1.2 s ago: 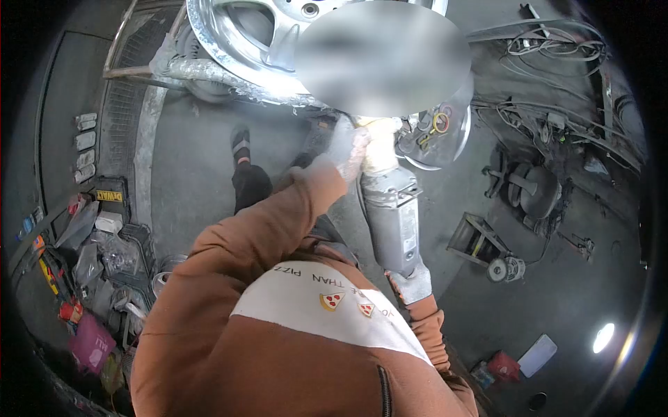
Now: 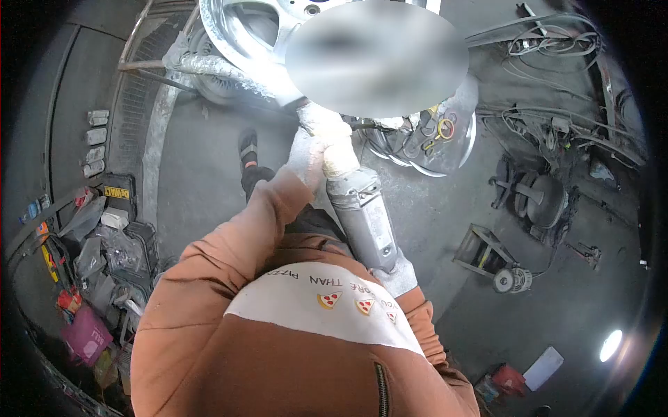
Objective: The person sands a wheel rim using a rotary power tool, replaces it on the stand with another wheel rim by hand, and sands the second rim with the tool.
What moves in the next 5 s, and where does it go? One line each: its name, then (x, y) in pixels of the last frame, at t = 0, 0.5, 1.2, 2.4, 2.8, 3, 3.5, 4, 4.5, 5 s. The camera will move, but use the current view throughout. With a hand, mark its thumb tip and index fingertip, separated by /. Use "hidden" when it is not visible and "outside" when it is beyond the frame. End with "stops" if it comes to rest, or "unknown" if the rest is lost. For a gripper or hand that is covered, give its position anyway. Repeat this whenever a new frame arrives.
large gray rotary sander: (353, 188) (391, 186) (394, 189) (398, 176) (418, 170) (404, 167) (410, 166) (408, 166) (361, 177) (355, 181)
left hand: (343, 131)/(342, 123) (393, 131)/(392, 116) (394, 146)/(375, 120) (392, 132)/(381, 111) (405, 125)/(393, 108) (387, 119)/(379, 105) (391, 123)/(384, 106) (383, 125)/(380, 107) (346, 131)/(346, 119) (354, 125)/(347, 106)
right hand: (373, 267)/(385, 247) (397, 257)/(401, 249) (402, 261)/(398, 259) (426, 249)/(426, 242) (443, 247)/(448, 236) (440, 240)/(446, 223) (453, 240)/(460, 220) (449, 235)/(456, 211) (397, 258)/(402, 243) (370, 271)/(377, 253)

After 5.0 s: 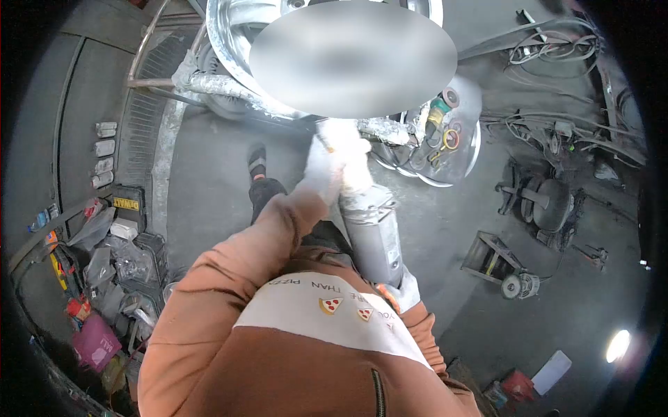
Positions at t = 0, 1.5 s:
right hand: (378, 284)/(385, 266) (385, 271)/(382, 265)

